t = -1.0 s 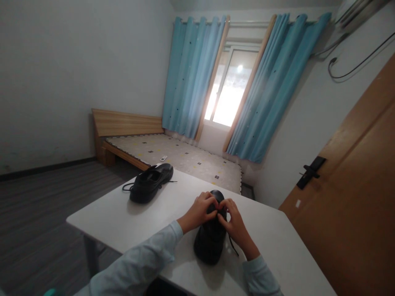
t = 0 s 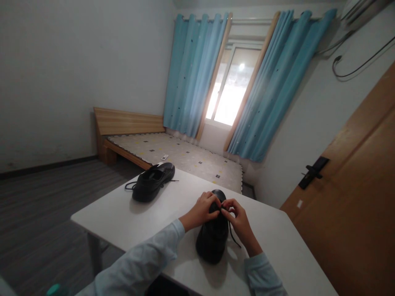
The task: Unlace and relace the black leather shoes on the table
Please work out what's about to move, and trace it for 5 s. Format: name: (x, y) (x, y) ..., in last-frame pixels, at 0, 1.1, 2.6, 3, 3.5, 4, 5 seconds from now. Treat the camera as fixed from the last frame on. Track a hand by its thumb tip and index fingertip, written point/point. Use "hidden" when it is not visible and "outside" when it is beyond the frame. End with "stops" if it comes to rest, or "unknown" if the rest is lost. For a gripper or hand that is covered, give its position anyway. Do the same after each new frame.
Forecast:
black shoelace: (222, 207) (228, 206) (223, 209) (225, 209) (225, 206) (237, 201) (218, 205)
left hand: (218, 212)/(220, 207) (216, 212)/(219, 209) (196, 179)/(191, 176) (225, 219)/(224, 206) (220, 214)/(222, 206) (220, 213)/(222, 206) (219, 205)/(220, 204)
right hand: (222, 211)/(224, 208) (237, 203)/(238, 198) (225, 208)/(227, 211) (226, 207)/(227, 211) (225, 202)/(226, 206) (252, 199)/(251, 196) (223, 217)/(226, 198)

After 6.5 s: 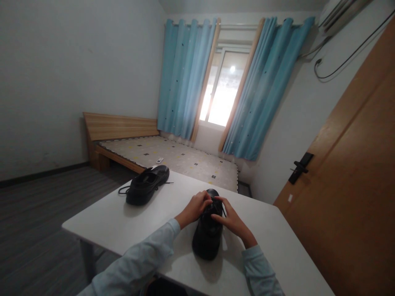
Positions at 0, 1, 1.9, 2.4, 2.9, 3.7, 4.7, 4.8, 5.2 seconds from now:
black shoelace: (210, 202) (210, 203) (201, 201) (201, 204) (208, 203) (216, 205) (216, 203) (216, 203) (224, 200)
left hand: (211, 201)/(210, 202) (211, 203)/(208, 202) (199, 188)/(199, 187) (201, 189)/(199, 190) (208, 199)/(207, 200) (211, 205)/(209, 202) stops
right hand: (212, 216)/(215, 198) (214, 212)/(214, 198) (214, 213)/(215, 198) (214, 214)/(216, 198) (215, 213)/(217, 203) (219, 205)/(219, 205) (218, 199)/(220, 203) (219, 199)/(220, 200) (231, 197)/(233, 194)

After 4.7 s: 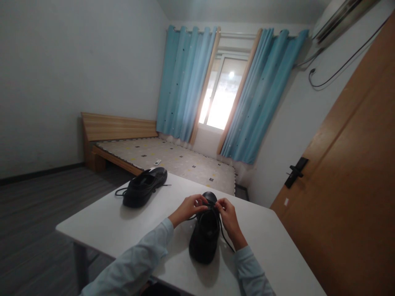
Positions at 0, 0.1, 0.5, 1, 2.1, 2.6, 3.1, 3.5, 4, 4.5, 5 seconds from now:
black shoelace: (213, 206) (213, 206) (221, 203) (226, 202) (208, 206) (208, 204) (211, 205) (209, 203) (207, 202) (206, 200) (202, 199)
left hand: (208, 208)/(206, 204) (208, 208)/(206, 204) (208, 208)/(207, 204) (208, 208)/(207, 204) (207, 205)/(206, 205) (207, 202)/(206, 204) (210, 205)/(208, 203) (208, 202)/(206, 202) (205, 202)/(205, 202) (206, 200)/(204, 199) (203, 197)/(201, 196)
right hand: (215, 202)/(217, 206) (216, 202)/(217, 203) (228, 200)/(230, 197) (237, 199)/(238, 194) (210, 217)/(212, 199) (212, 215)/(212, 200) stops

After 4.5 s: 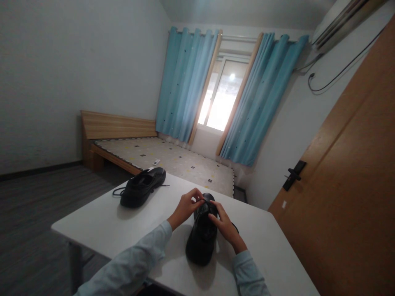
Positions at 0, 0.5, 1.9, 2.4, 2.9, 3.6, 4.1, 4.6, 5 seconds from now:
black shoelace: (204, 201) (200, 200) (193, 212) (212, 206) (213, 204) (216, 201) (217, 200) (221, 197) (222, 195)
left hand: (203, 201)/(202, 200) (201, 198)/(199, 197) (181, 181)/(186, 183) (203, 200)/(203, 201) stops
right hand: (210, 214)/(210, 201) (209, 215)/(210, 201) (212, 210)/(211, 202) (216, 207)/(217, 209) (217, 202)/(218, 207) (222, 202)/(223, 197) (221, 203)/(224, 195) (232, 200)/(234, 193) (248, 198)/(251, 190)

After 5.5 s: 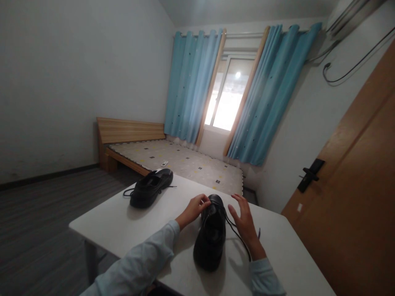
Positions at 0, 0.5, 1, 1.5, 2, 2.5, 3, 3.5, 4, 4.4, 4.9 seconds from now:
black shoelace: (226, 217) (212, 204) (211, 203) (211, 203) (212, 203) (211, 203) (211, 203) (211, 203) (211, 203) (209, 203) (206, 195)
left hand: (210, 203)/(209, 204) (210, 203)/(209, 204) (210, 203)/(209, 204) (211, 203)/(209, 204) (211, 204)/(209, 204) (210, 202)/(209, 204) (211, 202)/(210, 203) (211, 203)/(209, 202) (210, 203)/(210, 204) (207, 205)/(209, 203) (201, 191)/(201, 192)
right hand: (230, 206)/(231, 196) (218, 216)/(218, 203) stops

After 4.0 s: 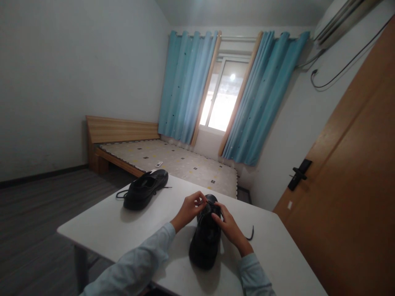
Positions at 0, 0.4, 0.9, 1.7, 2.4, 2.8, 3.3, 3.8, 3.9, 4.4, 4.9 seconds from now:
black shoelace: (207, 203) (204, 203) (201, 196) (193, 203) (220, 208) (222, 207) (229, 208) (233, 207) (234, 208) (224, 212) (207, 202)
left hand: (206, 204)/(205, 204) (203, 205)/(204, 203) (197, 191)/(197, 192) (183, 183)/(187, 190) (203, 202)/(206, 200) stops
right hand: (213, 214)/(214, 204) (214, 215)/(215, 205) (214, 215)/(215, 204) (214, 215)/(213, 205) (223, 208)/(223, 208) (228, 206)/(228, 204) (246, 200)/(245, 201) (255, 202)/(258, 202) (256, 202)/(260, 203) (234, 203)/(234, 203) (213, 215)/(213, 202)

